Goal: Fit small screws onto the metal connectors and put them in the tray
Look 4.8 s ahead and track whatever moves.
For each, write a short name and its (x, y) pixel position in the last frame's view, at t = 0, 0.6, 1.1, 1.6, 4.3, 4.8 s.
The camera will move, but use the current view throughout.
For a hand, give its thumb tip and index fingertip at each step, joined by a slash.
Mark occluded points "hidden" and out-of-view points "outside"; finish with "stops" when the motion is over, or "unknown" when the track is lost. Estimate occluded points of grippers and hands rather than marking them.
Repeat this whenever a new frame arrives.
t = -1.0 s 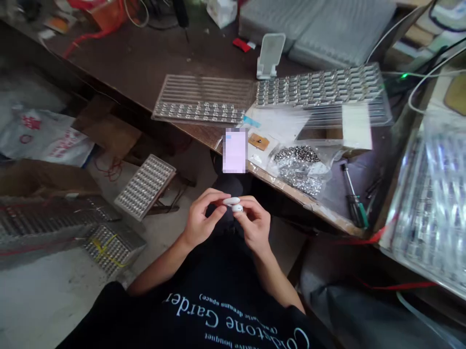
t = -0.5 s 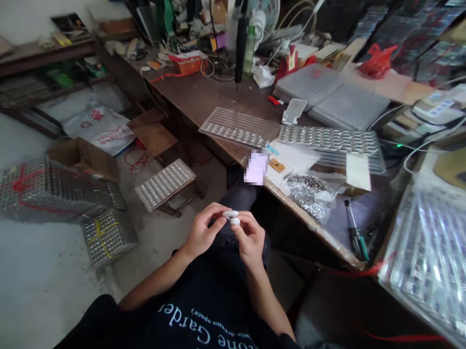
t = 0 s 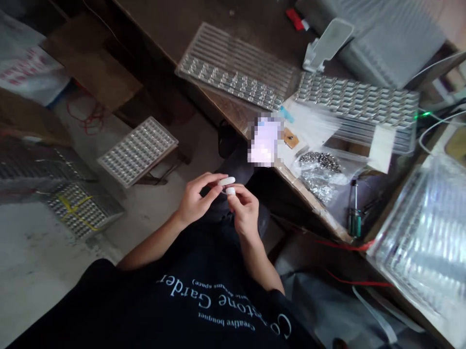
white ear-hook earbud: (229, 185) (223, 163) (233, 161) (239, 167) hidden (230, 165)
left hand: (223, 187)/(228, 177) (230, 156)/(228, 157) (244, 155)/(239, 161) (243, 163)/(240, 161) unknown
right hand: (228, 193)/(226, 190) (234, 182)/(240, 167) (248, 178)/(242, 176) (235, 181)/(244, 170) (437, 185)/(418, 185) (293, 172)/(284, 172)

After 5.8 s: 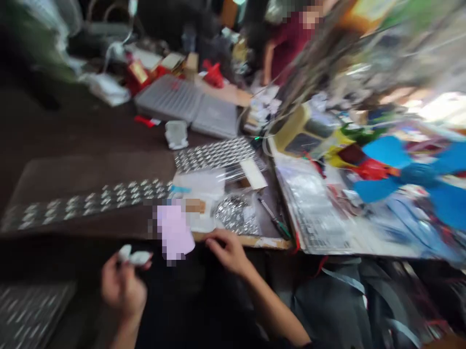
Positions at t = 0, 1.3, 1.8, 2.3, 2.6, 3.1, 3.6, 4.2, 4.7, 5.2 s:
white ear-hook earbud: hidden (163, 282) (172, 279) (174, 275) (173, 276) (173, 270) stops
right hand: (207, 241)/(202, 244) (168, 289)/(168, 275) (169, 288)/(170, 279) (172, 287)/(174, 277) (171, 288)/(174, 278) (172, 286)/(174, 277) (171, 286)/(177, 278) (169, 283)/(175, 277) (170, 281)/(177, 279) (171, 278)/(176, 283)

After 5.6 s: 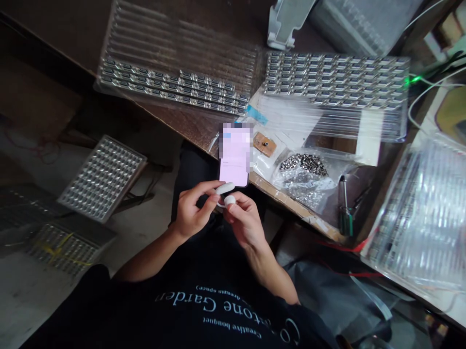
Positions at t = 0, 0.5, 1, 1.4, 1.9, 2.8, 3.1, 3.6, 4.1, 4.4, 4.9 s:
white ear-hook earbud: (226, 194) (217, 186) (204, 180) stops
left hand: (217, 194)/(223, 184) (210, 183)/(213, 176) (199, 176)/(199, 172) stops
right hand: (226, 205)/(225, 203) (250, 198)/(247, 191) (251, 170)/(248, 158) (250, 170)/(247, 160) (261, 169)/(256, 169) (261, 172)/(257, 188) (261, 172)/(257, 188) (260, 172)/(255, 188) (255, 173)/(255, 174) (255, 173)/(256, 173) (262, 172)/(254, 173)

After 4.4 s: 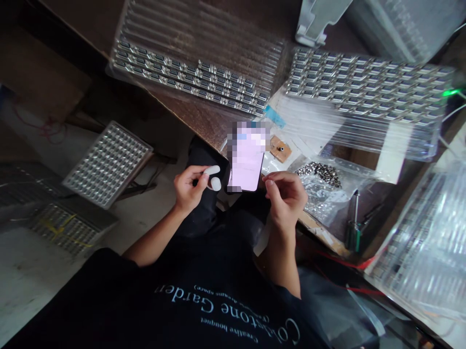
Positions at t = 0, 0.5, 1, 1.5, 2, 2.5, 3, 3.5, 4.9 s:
white ear-hook earbud: (213, 176) (214, 177) (215, 177) (212, 187) (214, 186) stops
left hand: (209, 173)/(209, 169) (209, 172)/(209, 170) (210, 173)/(209, 169) (208, 182)/(211, 177) (209, 183)/(213, 177) stops
right hand: (268, 179)/(268, 179) (275, 179)/(266, 179) (263, 207)/(258, 208) (210, 199)/(213, 192) (211, 193)/(213, 193) stops

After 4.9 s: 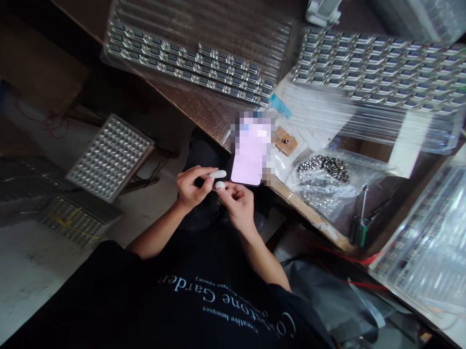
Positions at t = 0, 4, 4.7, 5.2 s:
white ear-hook earbud: (218, 179) (217, 178) (217, 179) (202, 184)
left hand: (213, 176)/(218, 170) (211, 173)/(214, 168) (211, 175)/(214, 170) (197, 177)/(200, 172)
right hand: (217, 186)/(216, 187) (221, 190)/(218, 201) (218, 185)/(223, 200) (224, 194)/(228, 207)

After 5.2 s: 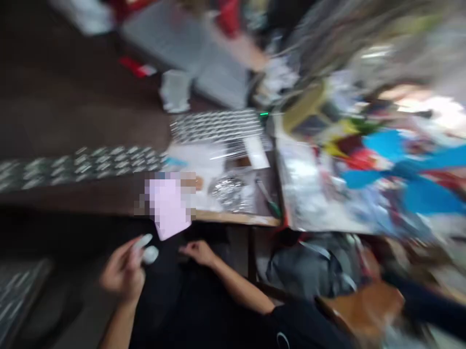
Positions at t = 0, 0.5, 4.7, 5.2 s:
left hand: (137, 245)/(141, 238) (147, 235)/(150, 216) unknown
right hand: (178, 243)/(188, 253) outside/(461, 244) (318, 14)/(323, 16) outside

